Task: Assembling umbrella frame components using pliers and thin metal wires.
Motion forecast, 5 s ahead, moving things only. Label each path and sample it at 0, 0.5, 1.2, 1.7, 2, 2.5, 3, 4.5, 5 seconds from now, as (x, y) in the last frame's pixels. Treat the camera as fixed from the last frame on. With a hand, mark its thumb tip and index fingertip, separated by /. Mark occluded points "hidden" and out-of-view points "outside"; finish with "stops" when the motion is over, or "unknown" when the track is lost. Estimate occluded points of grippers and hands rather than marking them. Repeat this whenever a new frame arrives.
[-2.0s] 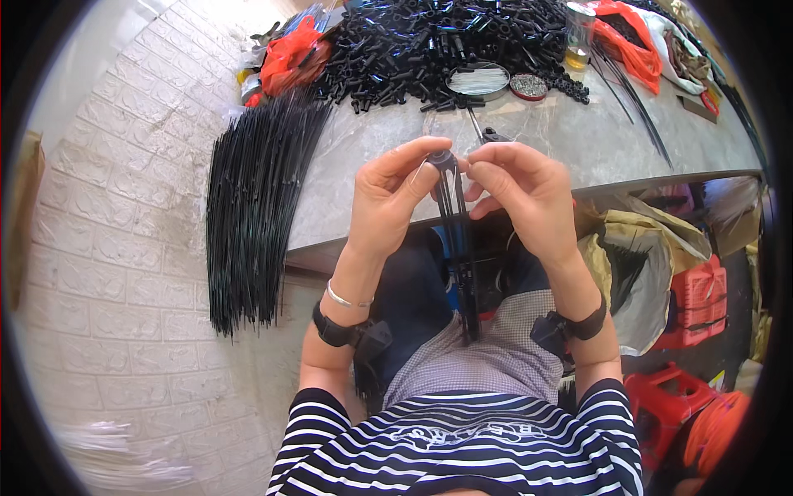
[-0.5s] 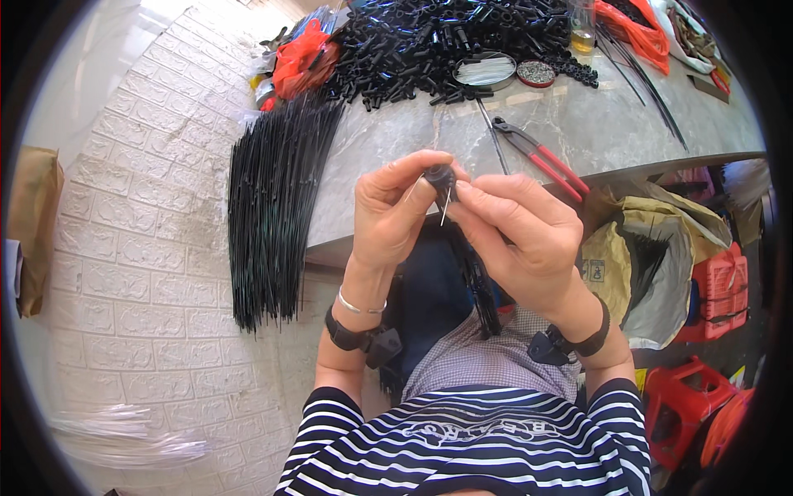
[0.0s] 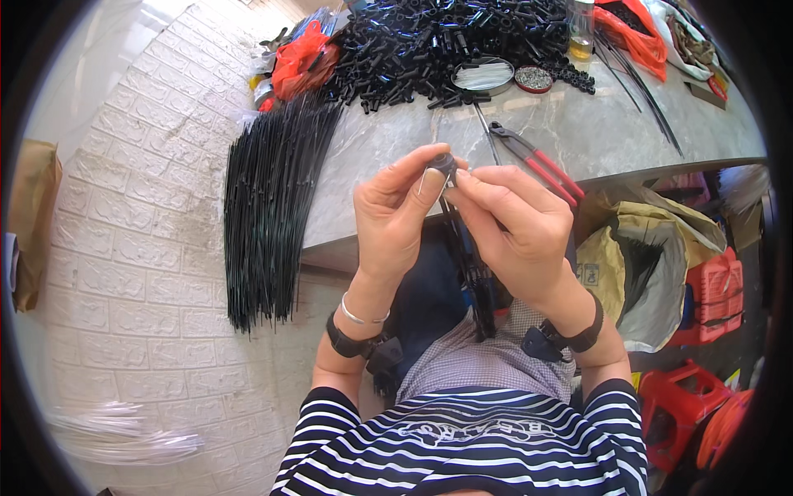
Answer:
black folded umbrella frame: (465, 252) (467, 246) (468, 254) (478, 261) (477, 262) (462, 261) (448, 263) (371, 261) (409, 248)
red-handled pliers: (533, 159) (533, 159) (533, 159) (533, 159) (533, 159) (533, 159) (533, 159) (532, 149) (528, 186)
thin metal wire: (446, 182) (462, 177) (474, 175) (491, 168) (498, 165) (482, 170) (444, 167) hidden (405, 190)
left hand: (441, 178)/(446, 148) (445, 170)/(446, 141) (452, 181)/(442, 138) (484, 188)/(489, 139) (483, 180)/(492, 142) (470, 185)/(471, 153) (434, 183)/(441, 144) (253, 205)/(300, 160) (353, 174)/(420, 166)
right hand: (459, 197)/(464, 179) (469, 186)/(472, 163) (469, 199)/(475, 167) (486, 203)/(486, 181) (489, 203)/(488, 190) (461, 205)/(471, 196) (450, 234)/(450, 230) (528, 160)/(544, 140) (534, 221)/(522, 192)

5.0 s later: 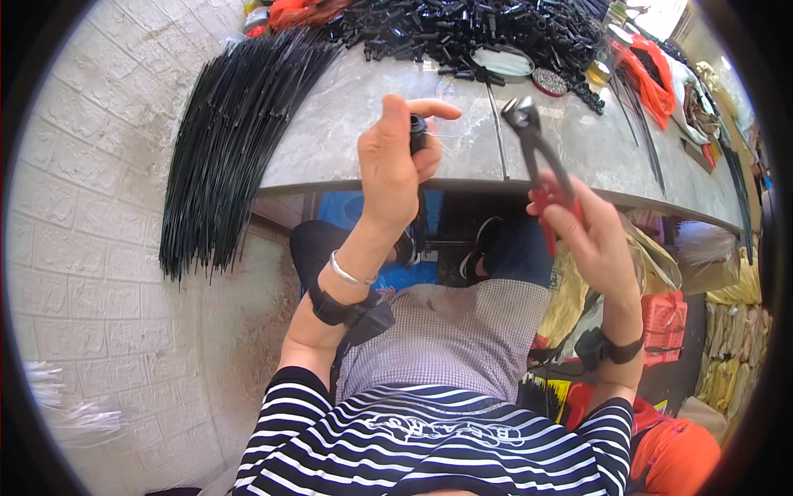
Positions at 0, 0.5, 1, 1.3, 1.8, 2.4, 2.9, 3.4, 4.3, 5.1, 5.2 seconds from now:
black folded umbrella frame: (420, 201) (433, 210) (441, 216) (442, 223) (440, 223) (442, 220) (440, 225) (443, 227) (421, 174) (475, 189) (474, 189)
red-handled pliers: (545, 174) (506, 197) (494, 237) (489, 249) (483, 252) (493, 243) (485, 247) (488, 246) (478, 138) stops
left hand: (387, 94)/(452, 115) (416, 124)/(465, 143) (434, 141)/(470, 167) (436, 150)/(471, 173) (433, 153)/(466, 184) (435, 146)/(470, 182) (429, 144)/(468, 187) (436, 150)/(473, 188) (394, 140)/(435, 143) (450, 162)/(472, 175) (449, 162)/(471, 175)
right hand: (550, 208)/(542, 177) (534, 228)/(529, 182) (504, 274)/(512, 242) (484, 309)/(493, 287) (488, 320)/(484, 293) (492, 297)/(510, 266) (500, 303)/(478, 270) (501, 286)/(496, 267) (520, 151)/(526, 117) (555, 88)/(551, 86) (555, 88)/(552, 86)

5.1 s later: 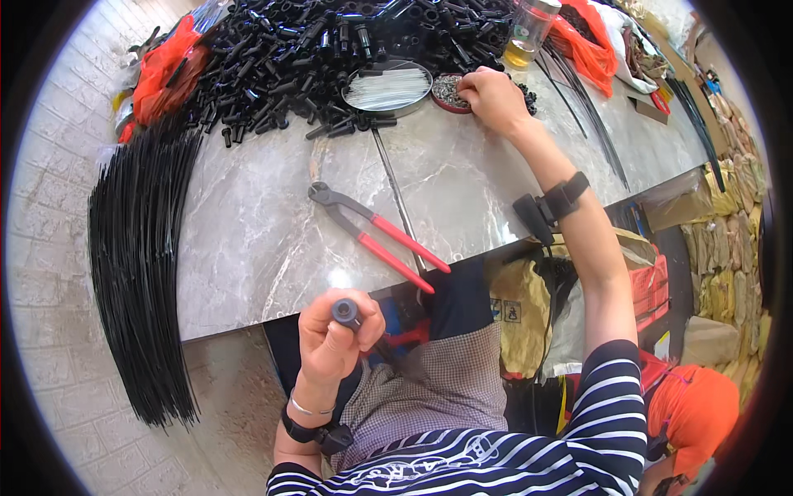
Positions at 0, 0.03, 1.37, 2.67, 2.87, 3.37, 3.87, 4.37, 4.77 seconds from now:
black folded umbrella frame: (375, 343) (374, 344) (363, 437) (359, 419) (361, 419) stops
small metal rivet: hidden hidden (511, 217) (354, 372) (357, 371) (363, 373) stops
left hand: (331, 333)/(371, 310) (331, 333)/(370, 309) (332, 430)/(362, 386) (347, 389)/(352, 352) (350, 393)/(355, 356) (357, 393)/(359, 358) (363, 387)/(362, 350) stops
right hand: (466, 91)/(461, 89) (465, 91)/(461, 88) (525, 222)/(512, 200) (366, 376)/(359, 367) (367, 374)/(360, 364) (373, 374)/(363, 364) stops

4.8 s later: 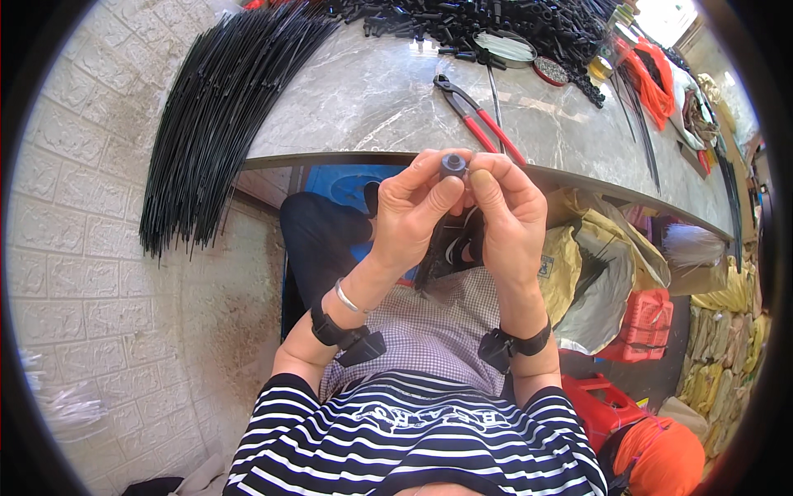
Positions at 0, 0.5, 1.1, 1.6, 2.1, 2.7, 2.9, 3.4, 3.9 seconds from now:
black folded umbrella frame: (440, 232) (438, 228) (439, 223) (434, 221) (396, 177) (408, 194) (409, 202) (417, 212) (416, 213)
red-handled pliers: (475, 117) (475, 117) (475, 117) (475, 117) (479, 112) (464, 214) (470, 218) (475, 227) (483, 220)
left hand: (457, 183)/(466, 155) (454, 181)/(462, 150) (455, 176)/(462, 148) (449, 175)/(463, 155) (360, 77)/(430, 108) (387, 105)/(425, 134) (391, 114)/(429, 146) (411, 130)/(447, 167) (397, 125)/(445, 150)
right hand: (478, 173)/(468, 165) (477, 168)/(466, 163) (468, 164)/(462, 160) (463, 165)/(469, 153) (477, 128)/(493, 114) (498, 243)/(466, 223) (504, 242)/(472, 232) (508, 250)/(487, 258) (513, 245)/(485, 235)

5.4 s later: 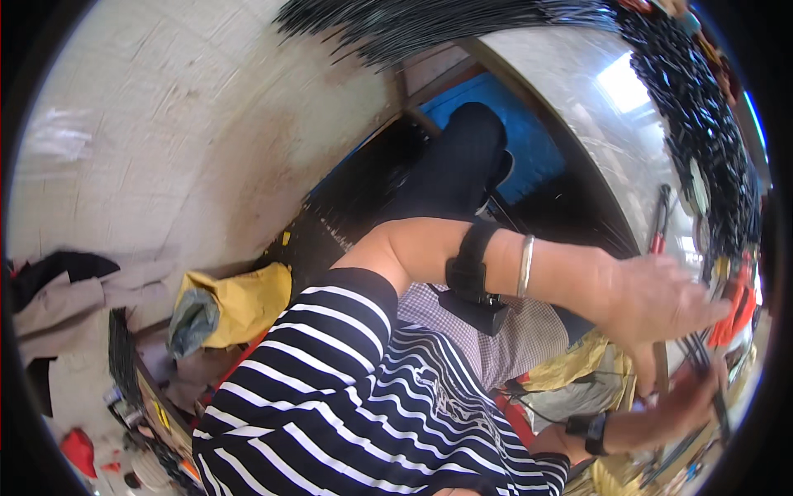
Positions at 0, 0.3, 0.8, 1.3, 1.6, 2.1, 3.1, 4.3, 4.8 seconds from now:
black folded umbrella frame: (694, 353) (517, 238) (391, 155) hidden hidden hidden hidden hidden hidden
small bunch of black umbrella ribs: hidden hidden hidden hidden hidden hidden (556, 61) (555, 80) (557, 84)
left hand: (650, 386)/(706, 318) (542, 267)/(559, 243) (373, 181)/(366, 167) (388, 201)/(380, 194) (503, 114)/(520, 93) (484, 44)/(505, 29) (519, 69)/(515, 66) stops
right hand: (700, 377)/(711, 361) (668, 332)/(685, 281) (624, 271)/(621, 248) (609, 271)/(608, 251) (599, 290)/(600, 269) (612, 306)/(613, 287) (517, 94)/(508, 99) (535, 105)/(527, 109) (529, 100)/(526, 105)

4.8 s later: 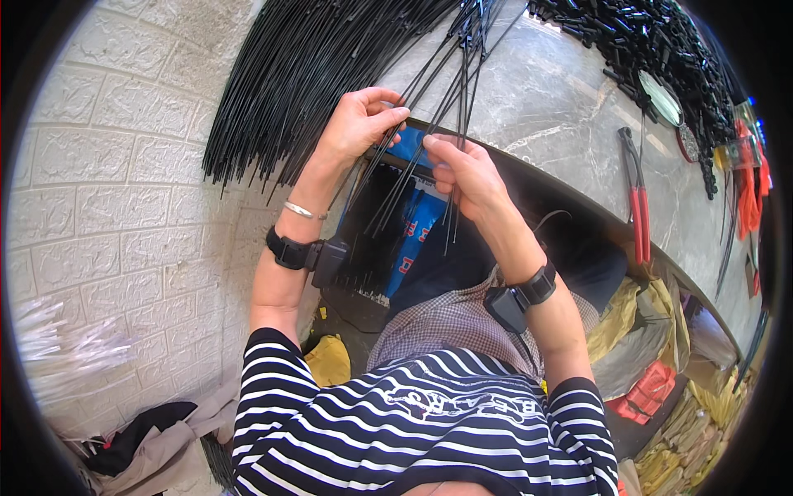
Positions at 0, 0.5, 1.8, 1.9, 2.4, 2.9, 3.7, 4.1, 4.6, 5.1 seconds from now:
small bunch of black umbrella ribs: (449, 99) (451, 95) (456, 86) (453, 86) (450, 94) (456, 88) (466, 75) (476, 74) (475, 76) (651, 73)
left hand: (407, 111)/(406, 102) (406, 107)/(405, 100) (371, 88)/(359, 87) (370, 88)/(360, 87) (371, 86)/(354, 82) (436, 42)/(458, 26) (447, 37)/(447, 18) (444, 40)/(446, 18) (443, 31)/(455, 11) (417, 31)/(431, 15)
right hand: (430, 138)/(430, 143) (423, 131)/(418, 135) (417, 119)/(407, 130) (415, 119)/(402, 128) (422, 121)/(409, 124) (424, 131)/(398, 128) (418, 119)/(399, 120) (423, 126)/(415, 130) (423, 127)/(420, 137) (650, 79)/(614, 47)

